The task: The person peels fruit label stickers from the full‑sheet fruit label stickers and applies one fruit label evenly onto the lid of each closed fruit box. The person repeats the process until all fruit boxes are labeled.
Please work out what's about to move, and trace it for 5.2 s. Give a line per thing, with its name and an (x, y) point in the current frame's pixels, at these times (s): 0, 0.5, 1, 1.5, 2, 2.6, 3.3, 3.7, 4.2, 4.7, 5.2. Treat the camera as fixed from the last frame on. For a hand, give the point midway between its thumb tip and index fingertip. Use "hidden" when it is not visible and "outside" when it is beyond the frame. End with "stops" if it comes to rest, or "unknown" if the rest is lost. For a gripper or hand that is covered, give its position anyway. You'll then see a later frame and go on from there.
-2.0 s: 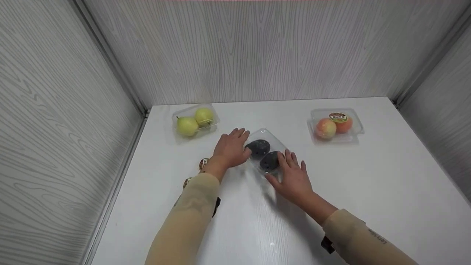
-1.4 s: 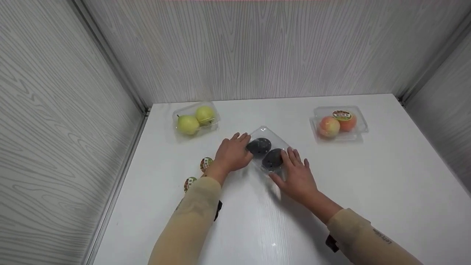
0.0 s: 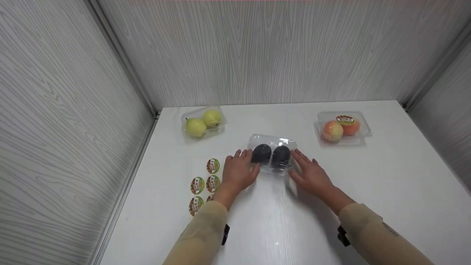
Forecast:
left hand: (252, 153) (253, 154) (255, 154) (257, 154) (258, 155) (258, 155) (251, 152) (222, 146) (198, 148) (193, 154) (194, 158)
right hand: (288, 157) (286, 155) (289, 153) (290, 151) (291, 150) (291, 150) (291, 150) (273, 154) (235, 168) (220, 177) (213, 182)

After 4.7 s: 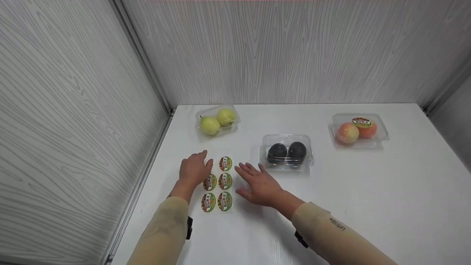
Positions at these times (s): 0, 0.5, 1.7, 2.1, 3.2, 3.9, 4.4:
oval fruit label sticker: (225, 163) (225, 163) (225, 163) (225, 163) (226, 164) (227, 166) (234, 156)
left hand: (206, 151) (208, 155) (210, 159) (211, 161) (214, 159) (213, 161) (221, 151)
right hand: (233, 175) (225, 179) (226, 183) (226, 183) (226, 183) (226, 183) (231, 173)

